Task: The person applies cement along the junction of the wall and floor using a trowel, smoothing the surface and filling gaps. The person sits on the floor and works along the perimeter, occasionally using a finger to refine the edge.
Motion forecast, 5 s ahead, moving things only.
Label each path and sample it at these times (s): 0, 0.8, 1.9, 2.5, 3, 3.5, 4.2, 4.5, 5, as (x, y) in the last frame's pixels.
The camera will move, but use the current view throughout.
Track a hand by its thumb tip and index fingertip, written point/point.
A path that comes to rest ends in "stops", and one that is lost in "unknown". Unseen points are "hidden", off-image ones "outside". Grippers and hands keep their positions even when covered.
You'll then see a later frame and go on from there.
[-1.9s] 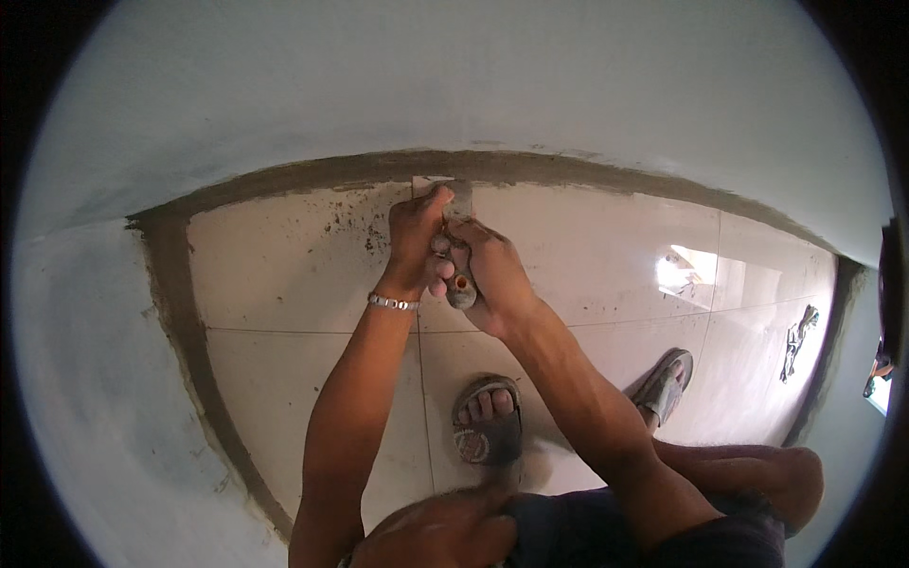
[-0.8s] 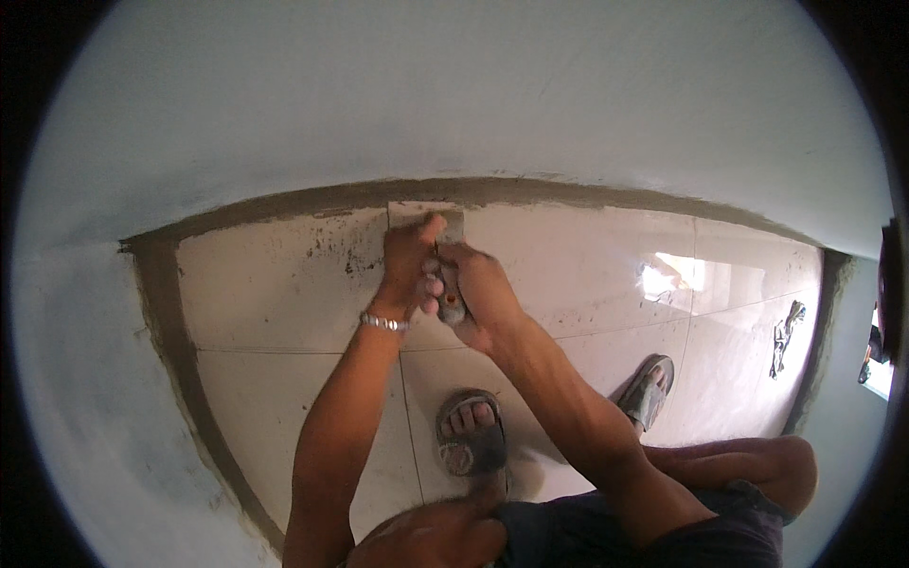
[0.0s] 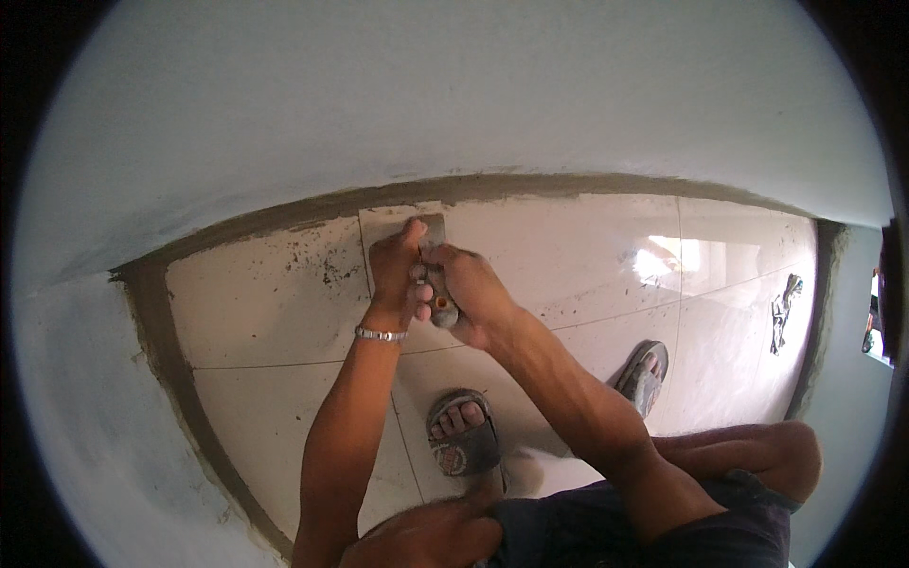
metal putty knife with gray and orange handle: (436, 266) (419, 241) (379, 252) (362, 254) (395, 257) (455, 252) (441, 241) (441, 248) (473, 252)
left hand: (420, 218)/(421, 238) (405, 206)/(412, 226) (375, 217)/(370, 237) (359, 214)/(361, 232) (394, 212)/(391, 234) (444, 212)/(451, 231) (434, 203)/(442, 213) (429, 206)/(441, 217) (458, 208)/(466, 224)
right hand: (429, 249)/(418, 253) (412, 230)/(401, 236) (373, 232)/(362, 239) (357, 233)/(347, 246) (390, 241)/(381, 246) (451, 233)/(443, 238) (437, 223)/(432, 227) (437, 227)/(433, 231) (469, 235)/(463, 236)

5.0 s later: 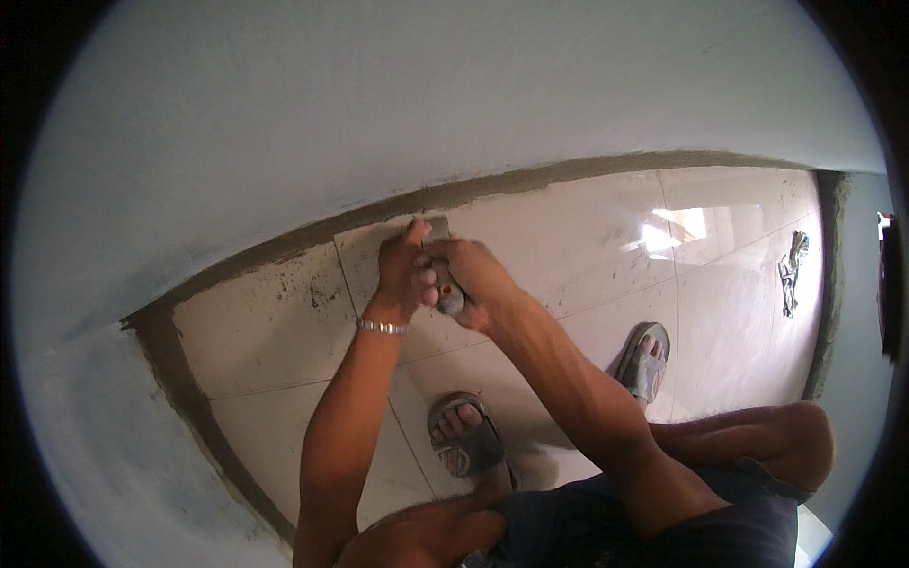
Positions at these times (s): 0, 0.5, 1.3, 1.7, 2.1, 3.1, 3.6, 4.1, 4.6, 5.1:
metal putty knife with gray and orange handle: (439, 261) (426, 257) (454, 249) (458, 267) (444, 269) (491, 244) (479, 246) (477, 243) (466, 248) (482, 240)
left hand: (420, 221)/(432, 234) (406, 218)/(416, 229) (439, 214)/(448, 230) (438, 220)/(449, 234) (428, 227)/(437, 241) (456, 256)/(441, 217) (471, 270)/(435, 216) (474, 271)/(434, 213) (471, 274)/(431, 215) (465, 271)/(449, 223)
right hand: (429, 247)/(424, 249) (415, 239)/(413, 243) (442, 233)/(437, 233) (447, 248)/(443, 247) (432, 248)/(431, 250) (480, 264)/(480, 230) (463, 277)/(472, 245) (463, 276)/(477, 238) (457, 273)/(460, 241) (473, 270)/(484, 234)

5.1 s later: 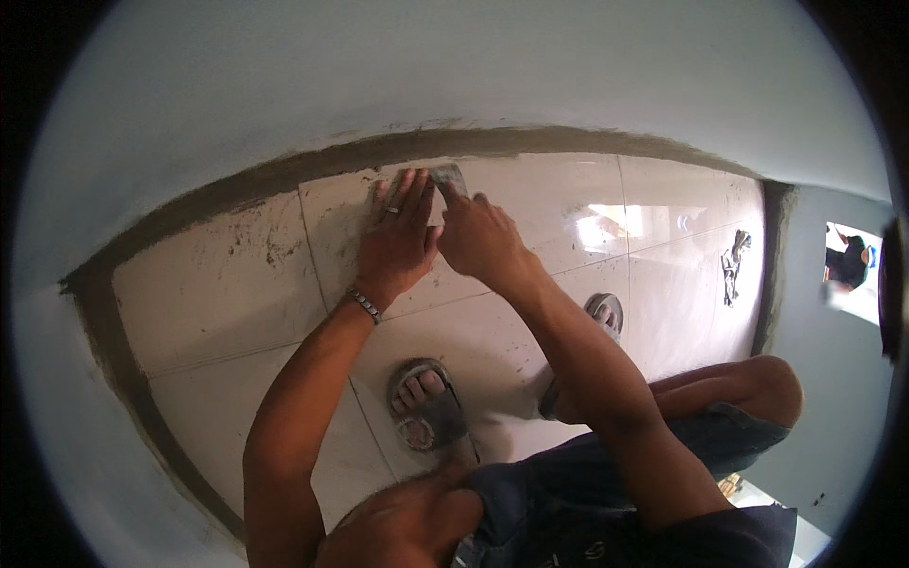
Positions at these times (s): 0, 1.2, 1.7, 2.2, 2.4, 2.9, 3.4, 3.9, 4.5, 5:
metal putty knife with gray and orange handle: (457, 197) (474, 195) (486, 208) (490, 190) (493, 183) (500, 185) (508, 191) (513, 197) (533, 197) (535, 183)
left hand: (435, 230)/(424, 179) (438, 216)/(431, 178) (436, 218)/(437, 179) (442, 217)/(439, 185) (447, 219)/(447, 187) (453, 217)/(461, 185) (451, 211)/(461, 180) (450, 211)/(463, 180) (455, 207)/(481, 176) (453, 205)/(476, 176)
right hand: (447, 227)/(457, 193) (465, 218)/(468, 193) (481, 231)/(478, 200) (485, 208)/(483, 186) (490, 200)/(485, 176) (492, 200)/(490, 177) (504, 212)/(503, 186) (509, 214)/(504, 186) (533, 214)/(523, 187) (536, 205)/(523, 177)

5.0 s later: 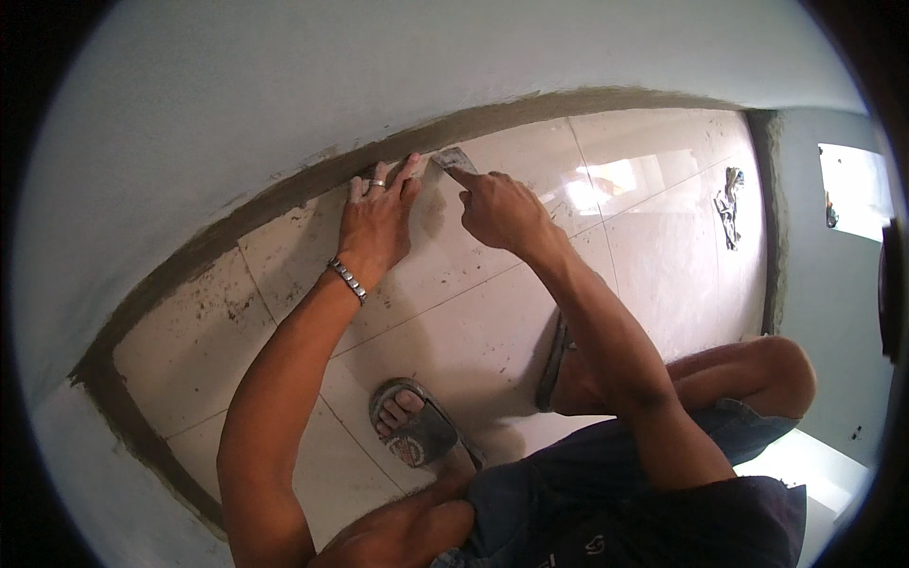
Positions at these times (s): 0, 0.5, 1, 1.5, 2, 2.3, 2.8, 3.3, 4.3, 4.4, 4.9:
metal putty knife with gray and orange handle: (470, 175) (474, 166) (453, 180) (476, 176) (446, 198) (439, 184) (484, 176) (497, 152) (517, 245) (524, 239) (519, 228)
left hand: (392, 219)/(409, 182) (393, 219)/(412, 178) (393, 218)/(407, 182) (382, 238)/(392, 203) (397, 235)/(397, 192) (409, 235)/(391, 189) (390, 232)/(370, 189) (377, 233)/(359, 197) (442, 182)/(434, 193) (437, 173)/(430, 185) (428, 151)/(414, 173)
right hand: (475, 199)/(457, 171) (476, 187)/(464, 167) (453, 200)/(443, 173) (480, 192)/(473, 177) (443, 214)/(441, 203) (439, 201)/(434, 189) (495, 187)/(486, 157) (521, 153)/(514, 145) (539, 254)/(537, 248) (541, 252)/(539, 247) (539, 235)/(535, 234)

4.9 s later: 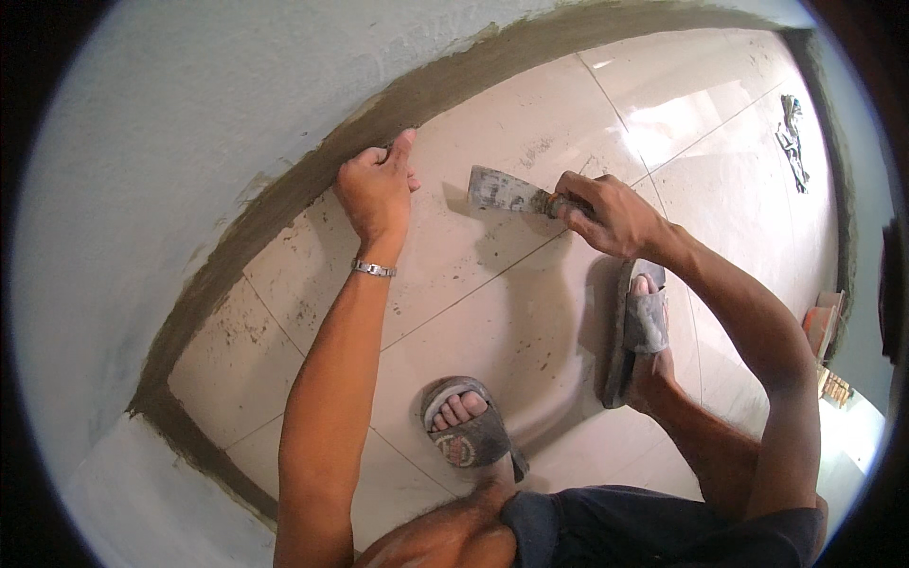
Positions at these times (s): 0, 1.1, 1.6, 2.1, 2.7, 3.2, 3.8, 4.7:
metal putty knife with gray and orange handle: (543, 202) (525, 185) (422, 134) (433, 116) (476, 96) (532, 102) (498, 98) (487, 105)
left hand: (414, 133)/(408, 160) (419, 172)/(415, 160) (430, 262)/(421, 220) (433, 262)/(423, 220) (432, 263)/(424, 220) (428, 263)/(421, 216) (426, 260)/(421, 216) (433, 247)/(425, 200)
right hand: (566, 207)/(566, 205) (555, 194)/(553, 182) (464, 137)/(450, 122) (476, 114)/(459, 102) (511, 93)/(497, 85) (573, 105)/(544, 93) (541, 103)/(513, 92) (530, 104)/(505, 96)

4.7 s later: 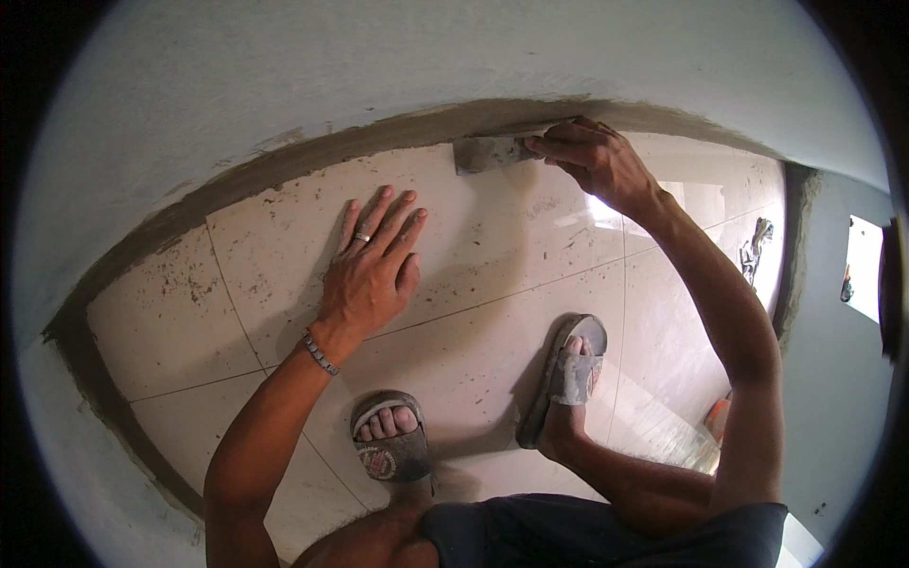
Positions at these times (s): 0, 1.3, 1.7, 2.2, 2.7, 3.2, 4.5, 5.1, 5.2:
metal putty knife with gray and orange handle: (518, 149) (505, 175) (589, 209) (598, 222) stops
left hand: (410, 261)/(420, 212) (413, 253)/(427, 206) (474, 200)/(489, 158) (175, 355)/(174, 346) (231, 448)/(206, 439) stops
right hand: (551, 160)/(533, 145) (542, 188)/(523, 170) (614, 230)/(598, 204) (251, 272)/(264, 226) (268, 218)/(316, 175) (378, 170)/(424, 148) (421, 180)/(445, 150) (348, 209)/(352, 183) (313, 229)/(317, 211)

